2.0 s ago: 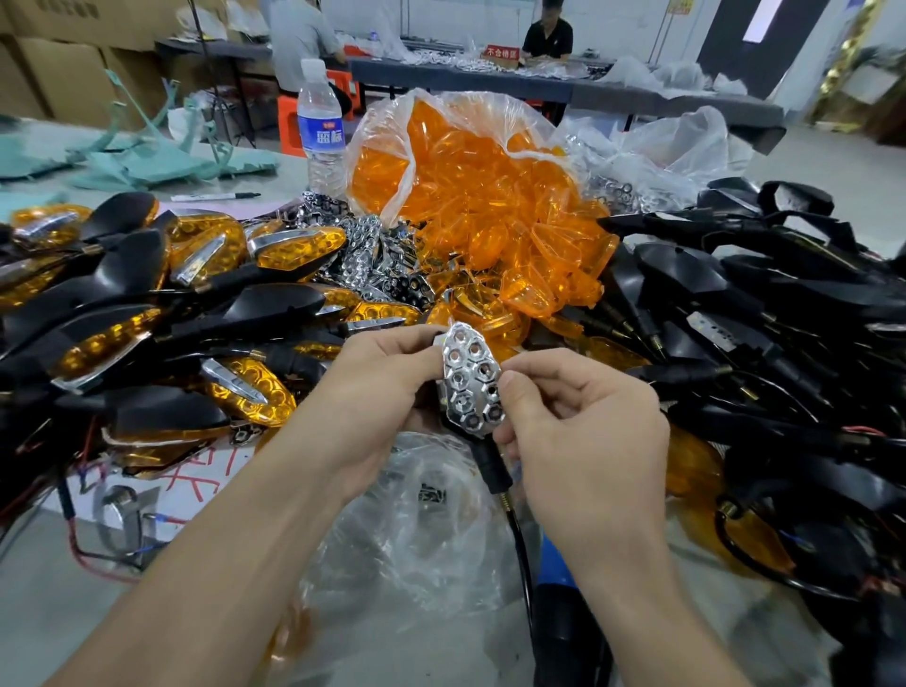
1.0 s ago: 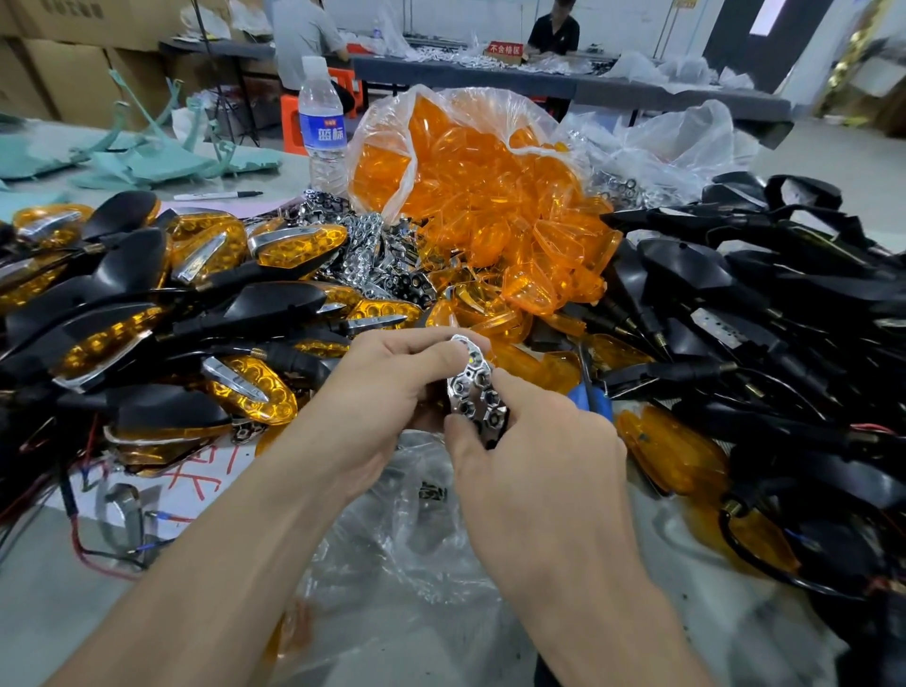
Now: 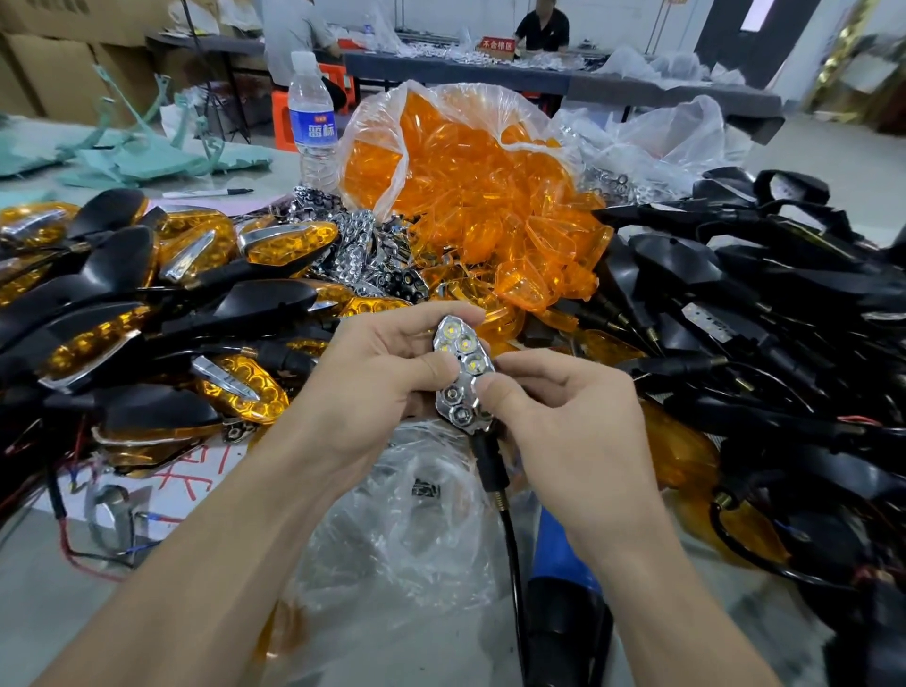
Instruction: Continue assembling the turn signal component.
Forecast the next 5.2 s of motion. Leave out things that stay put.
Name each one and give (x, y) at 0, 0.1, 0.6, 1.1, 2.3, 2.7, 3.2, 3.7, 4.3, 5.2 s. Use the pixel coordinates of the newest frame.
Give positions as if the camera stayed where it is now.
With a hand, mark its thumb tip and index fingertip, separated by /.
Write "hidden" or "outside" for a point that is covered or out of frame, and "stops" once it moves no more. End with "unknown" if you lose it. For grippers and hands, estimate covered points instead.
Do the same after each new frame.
black turn signal housing with cable: (476, 422) (474, 420) (476, 417) (477, 400) (489, 438) (490, 442) (471, 422) (494, 425) (490, 380) (485, 385)
chrome LED reflector: (462, 374) (459, 369) (467, 369) (477, 349) (492, 390) (493, 390) (465, 373) hidden hidden hidden
amber lens with chrome strip: hidden hidden hidden hidden (644, 438) (587, 380) (502, 363) (505, 376) (520, 378) (519, 385)
left hand: (451, 365)/(483, 325) (447, 361)/(479, 321) (462, 351)/(489, 313) (469, 366)/(483, 302) (492, 396)/(519, 341) (494, 394)/(519, 343) (480, 382)/(501, 322) (484, 384)/(507, 337) (492, 402)/(501, 332) (498, 392)/(505, 332)
right hand: (474, 384)/(477, 374) (471, 399)/(466, 362) (472, 408)/(475, 357) (469, 397)/(483, 356) (632, 462)/(642, 470) (608, 410)/(621, 351) (486, 392)/(491, 342) (492, 403)/(494, 344) (501, 417)/(489, 378) (500, 425)/(504, 344)

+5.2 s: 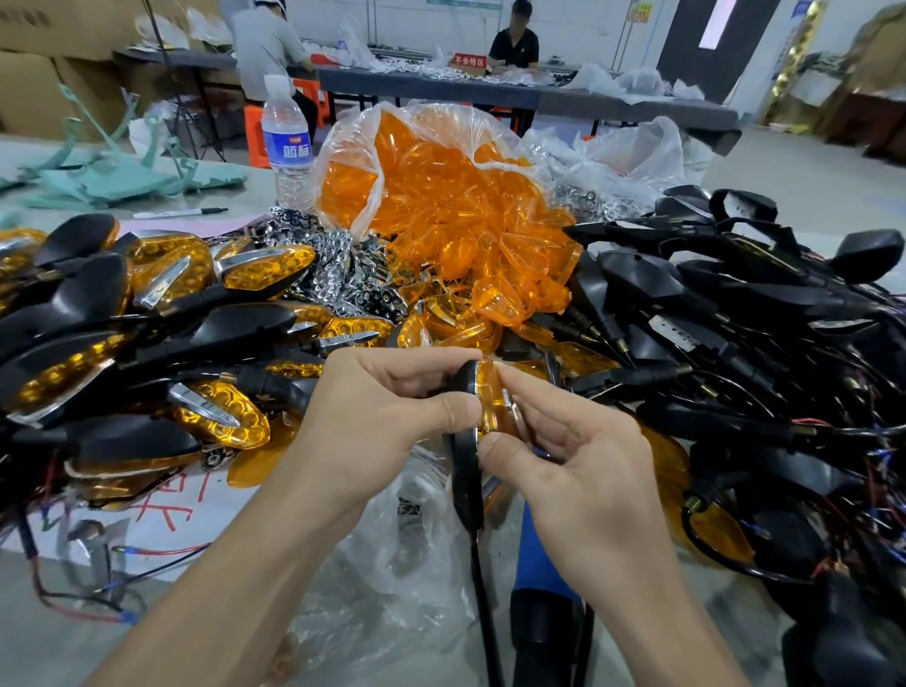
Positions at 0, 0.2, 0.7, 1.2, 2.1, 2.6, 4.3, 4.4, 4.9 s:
black turn signal housing with cable: (464, 404) (466, 403) (473, 429) (471, 393) (495, 408) (524, 408) (491, 421) (495, 414) (507, 424)
amber lens with chrome strip: (497, 402) (498, 400) (502, 414) (499, 395) (512, 408) (501, 424) (486, 414) (491, 407) (507, 427)
left hand: (477, 410)/(482, 352) (475, 408)/(487, 345) (480, 420)/(491, 364) (482, 413)/(486, 347) (506, 399)/(536, 358) (475, 399)/(501, 412) (495, 386)/(524, 387) (490, 368)/(528, 365) (495, 391)/(534, 372)
right hand: (480, 442)/(481, 364) (488, 445)/(488, 356) (487, 450)/(475, 405) (481, 439)/(489, 347) (481, 445)/(507, 335) (458, 467)/(489, 367) unknown

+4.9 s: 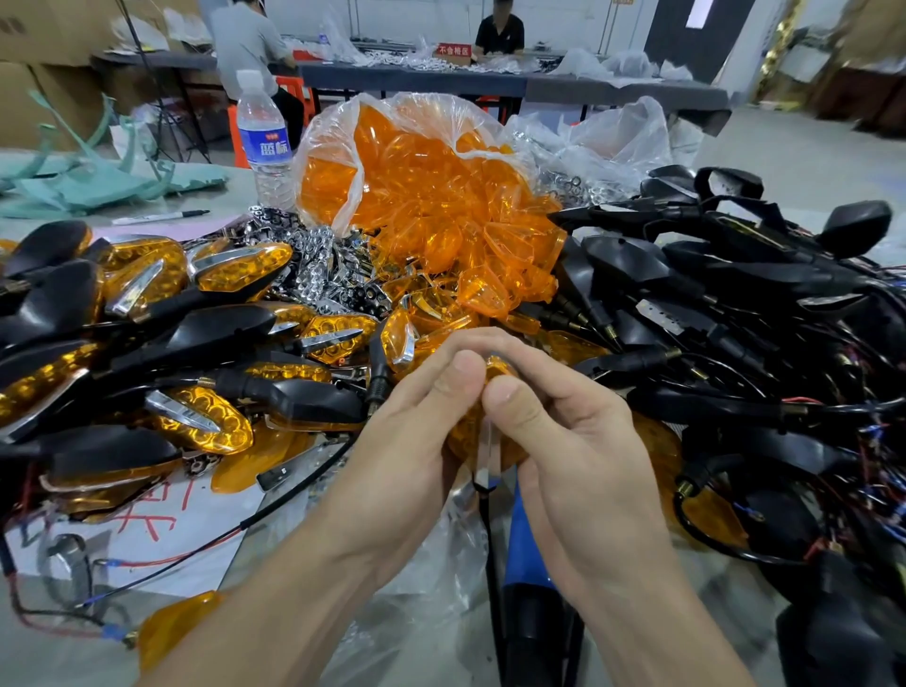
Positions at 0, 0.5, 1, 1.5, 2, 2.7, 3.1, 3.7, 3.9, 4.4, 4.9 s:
black turn signal housing with cable: (487, 418) (528, 382) (517, 383) (547, 403) (525, 395) (384, 307) (348, 342) (366, 332) (382, 343) (422, 371) (440, 372)
amber lens with chrome strip: (487, 421) (554, 368) (546, 386) (574, 393) (536, 383) hidden hidden hidden hidden hidden hidden
small screw: hidden hidden hidden hidden hidden hidden hidden hidden hidden (453, 387) (471, 370)
left hand: (477, 385)/(516, 364) (552, 427)/(552, 345) (557, 406)/(561, 413) (531, 412)/(565, 414) (527, 397)/(527, 454) (403, 320)/(417, 334) (334, 305)/(380, 337) (384, 376)/(386, 369) (391, 394)/(382, 389) (436, 420)/(433, 420) (462, 420)/(453, 424)
right hand: (490, 376)/(467, 337) (595, 333)/(538, 318) (550, 357)/(520, 350) (581, 341)/(570, 400) (549, 352)/(527, 371) (476, 386)/(460, 365) (384, 505)/(350, 501) (384, 500)/(360, 493) (387, 455)/(385, 467) (465, 380)/(461, 376) (474, 365)/(471, 376)

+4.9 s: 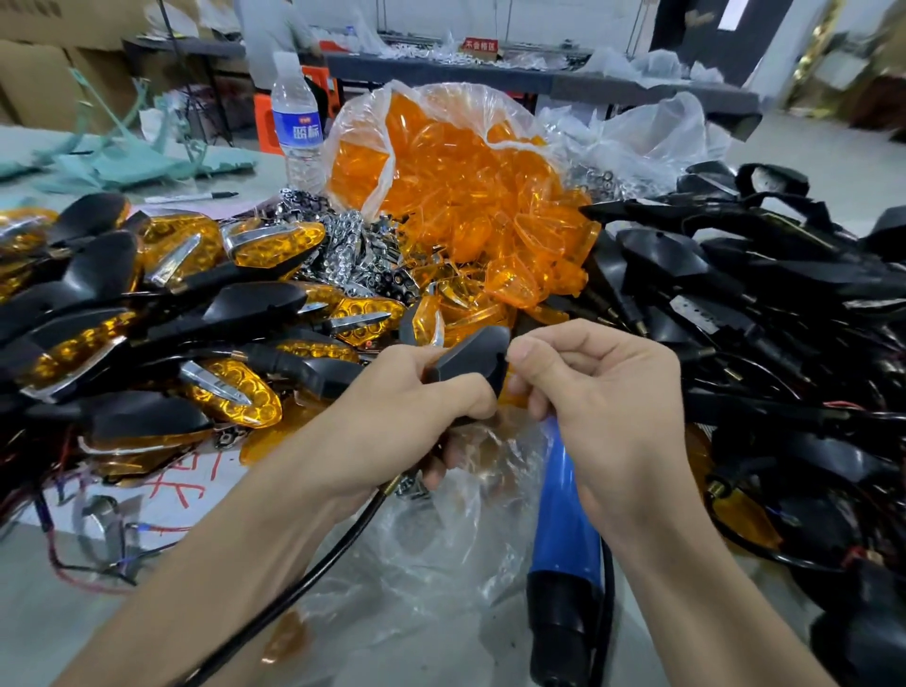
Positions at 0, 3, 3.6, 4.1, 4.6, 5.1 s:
black turn signal housing with cable: (474, 357) (401, 326) (411, 329) (441, 352) stops
blue electric screwdriver: (566, 531) (565, 364) (629, 351) (739, 332) (723, 357) (714, 356)
left hand: (496, 405)/(484, 410) (418, 330)/(449, 341) (437, 362)/(422, 359) (465, 386)/(459, 374) (474, 395)/(459, 392) (468, 391)/(449, 396)
right hand: (511, 350)/(509, 360) (537, 368)/(559, 359) (610, 331)/(617, 291) (666, 309)/(724, 283) (675, 329)/(722, 310) (668, 328)/(711, 310)

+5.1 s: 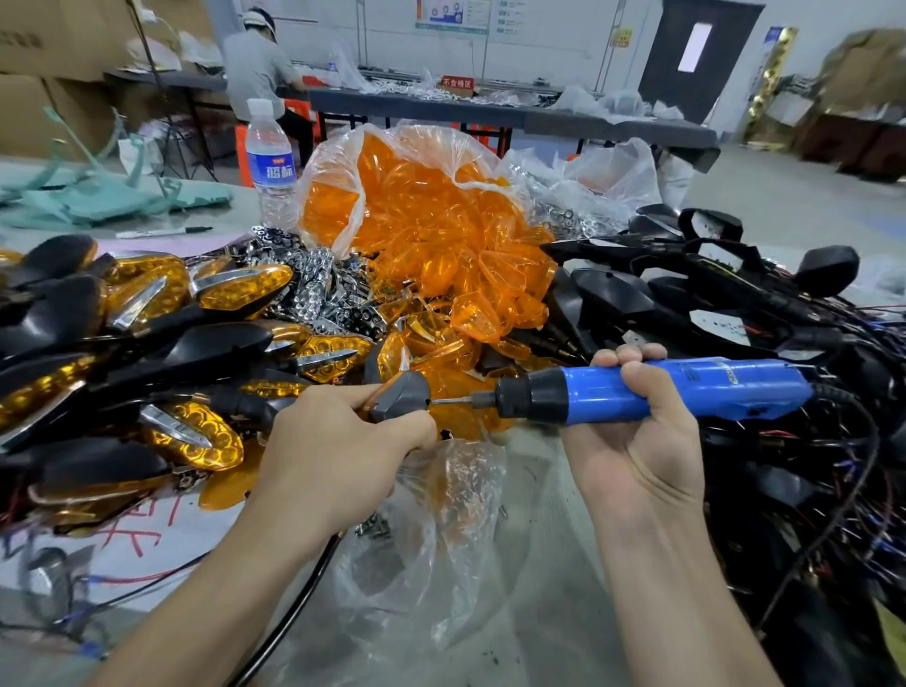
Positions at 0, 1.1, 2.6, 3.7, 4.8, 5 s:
black turn signal housing with cable: (401, 395) (376, 392) hidden (164, 207) (178, 280) (180, 290)
amber lens with chrome strip: hidden hidden hidden (177, 190) (179, 259) (179, 269)
blue electric screwdriver: (651, 392) (646, 391) hidden (597, 479) (545, 557) (545, 557)
right hand: (610, 366)/(649, 348) (560, 393)/(610, 340) unknown

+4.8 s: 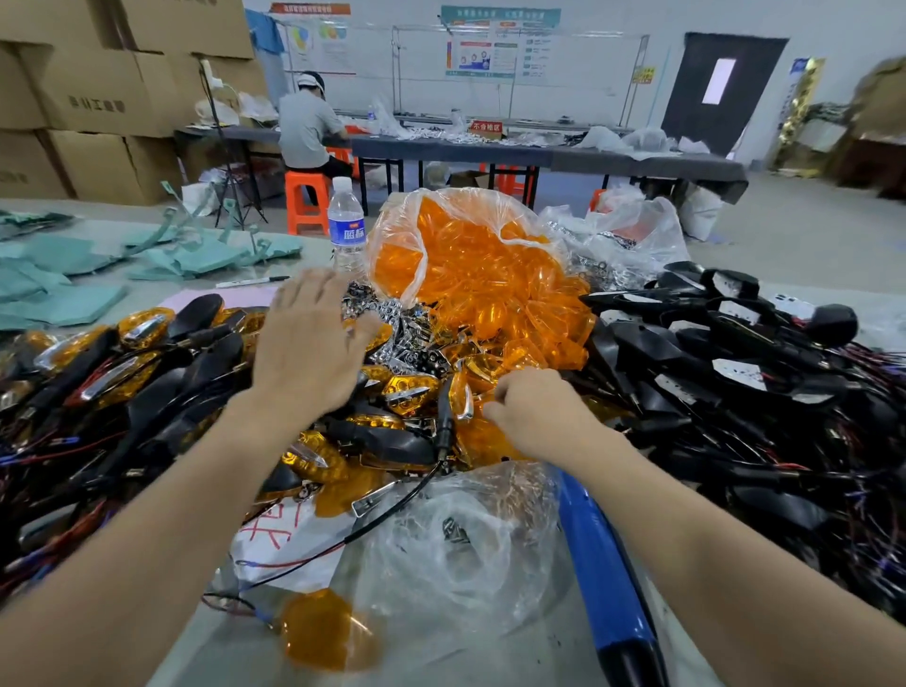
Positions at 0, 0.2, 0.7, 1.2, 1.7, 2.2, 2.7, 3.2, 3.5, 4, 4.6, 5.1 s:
plain amber lens: hidden hidden (444, 383) (423, 379) (477, 405) (460, 409) (441, 404) (399, 386) (415, 398) (424, 404) (427, 403) (441, 393)
chrome LED reflector: hidden hidden hidden (437, 354) (516, 409) (530, 422) (557, 415) hidden hidden hidden hidden hidden
left hand: (374, 314)/(345, 278) (427, 360)/(424, 320) (434, 385)/(456, 360) (425, 396)/(430, 355) (478, 404)/(491, 398) (467, 412)/(460, 397) (440, 393)/(435, 376) (361, 380)/(378, 358) (385, 375)/(398, 364) (415, 378)/(417, 365) (430, 401)/(428, 357) (440, 406)/(412, 349)
right hand: (483, 403)/(502, 416) (496, 411)/(503, 412) (460, 353)/(449, 347) (466, 353)/(445, 350) (536, 400)/(530, 389) (552, 419)/(547, 416) (545, 413)/(537, 396) (473, 374)/(456, 380) (443, 365)/(412, 347) (458, 379)/(452, 381) (473, 378)/(475, 384) (504, 343)/(492, 367)

